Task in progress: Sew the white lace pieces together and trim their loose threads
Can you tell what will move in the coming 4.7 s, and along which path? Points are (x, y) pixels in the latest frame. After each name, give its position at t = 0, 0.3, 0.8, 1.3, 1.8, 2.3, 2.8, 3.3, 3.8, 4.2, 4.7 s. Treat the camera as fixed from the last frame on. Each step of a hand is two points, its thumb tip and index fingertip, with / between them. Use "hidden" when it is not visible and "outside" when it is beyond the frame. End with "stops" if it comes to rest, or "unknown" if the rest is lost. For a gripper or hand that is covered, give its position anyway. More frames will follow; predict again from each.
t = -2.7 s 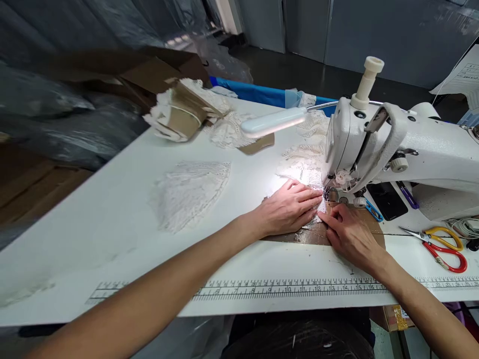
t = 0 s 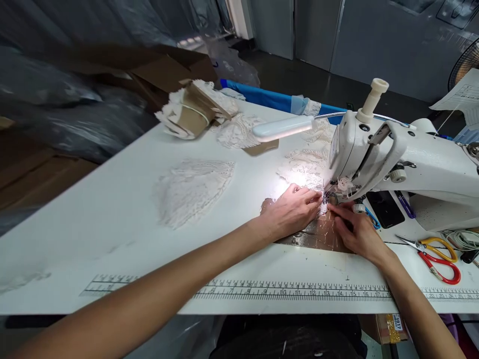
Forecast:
white lace piece: (308, 189) (310, 186) (312, 188) (308, 187) (310, 187) (310, 187) (308, 189) (310, 190) (308, 187) (305, 183) (305, 180)
left hand: (317, 205)/(316, 205) (316, 200)/(314, 200) (324, 207)/(317, 210) (317, 202)/(317, 208) (321, 208)/(316, 211) (320, 211)/(314, 215) (320, 214)/(317, 216) (319, 216)/(320, 216) (317, 219)/(315, 220) (315, 218)/(313, 218) (318, 218)/(317, 210)
right hand: (336, 219)/(326, 209) (344, 214)/(335, 214) (344, 212)/(335, 214) (332, 219)/(324, 210) (329, 223)/(320, 214) (330, 222)/(321, 212) (333, 222)/(321, 209) (337, 217)/(324, 207) (330, 222)/(321, 211) stops

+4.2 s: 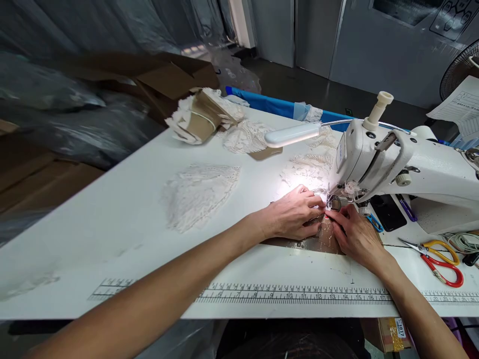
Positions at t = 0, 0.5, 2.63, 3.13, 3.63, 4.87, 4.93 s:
white lace piece: (201, 194) (201, 194) (197, 191) (253, 240) (279, 250) (337, 228) (336, 229)
left hand: (320, 221)/(317, 220) (322, 221)/(321, 213) (192, 200)/(190, 210) (256, 217)/(258, 215) (292, 237)/(289, 239) (319, 218)/(318, 212) (318, 218)/(319, 218)

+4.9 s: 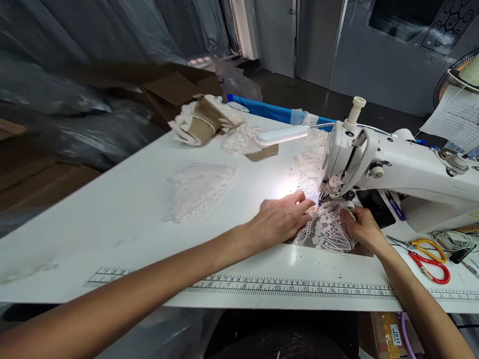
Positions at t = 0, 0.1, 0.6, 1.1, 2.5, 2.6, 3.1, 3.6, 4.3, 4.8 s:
white lace piece: (326, 226) (326, 227) (322, 227) (280, 240) (307, 217) (307, 218) (306, 217) (302, 213) stops
left hand: (309, 215)/(308, 211) (308, 216)/(309, 216) (309, 225)/(313, 225) (304, 201)/(295, 208) (308, 227)/(304, 232) (307, 228)/(303, 234) (305, 228)/(304, 228) (311, 233)/(309, 236) (309, 231)/(307, 233) (310, 232)/(304, 232)
right hand: (340, 208)/(350, 223) (338, 208)/(348, 223) (311, 214)/(316, 210) (305, 213)/(303, 221) (335, 218)/(322, 217) (329, 224)/(316, 219) (322, 228)/(312, 222) (326, 225)/(316, 214) (322, 224)/(313, 215) (321, 224)/(314, 216)

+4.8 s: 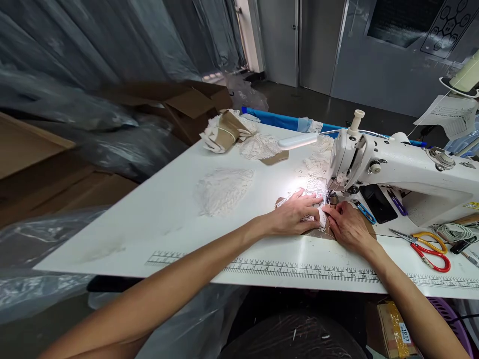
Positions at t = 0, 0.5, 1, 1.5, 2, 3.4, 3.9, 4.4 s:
left hand: (319, 224)/(313, 225) (320, 224)/(319, 227) (319, 223)/(318, 218) (318, 224)/(324, 212) (317, 223)/(322, 214) (318, 222)/(315, 226) stops
right hand: (329, 218)/(322, 212) (340, 217)/(329, 215) (329, 222)/(321, 213) (334, 217)/(325, 206) (336, 217)/(325, 206) (333, 234)/(317, 233) (334, 234)/(318, 233) (333, 232)/(318, 227)

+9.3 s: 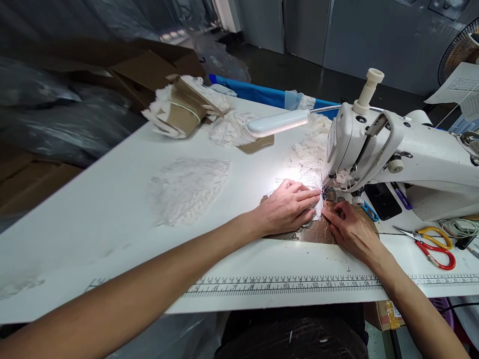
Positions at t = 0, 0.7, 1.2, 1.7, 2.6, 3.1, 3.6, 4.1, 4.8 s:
white lace piece: (307, 199) (307, 199) (306, 199) (307, 198) (306, 196) (305, 195) (305, 194) (308, 187) (307, 181)
left hand: (314, 209)/(320, 202) (314, 209)/(320, 202) (314, 209)/(320, 203) (313, 208)/(318, 204) (315, 209)/(318, 204) (318, 208)/(320, 206) (317, 203)/(317, 201) (316, 190)/(315, 190) (314, 199)/(313, 203)
right hand: (331, 222)/(320, 212) (332, 223)/(319, 214) (331, 225)/(318, 214) (331, 222)/(317, 213) (330, 222)/(319, 213) (328, 221)/(319, 211) (325, 216)/(320, 204) (339, 210)/(332, 202) (337, 214)/(330, 210)

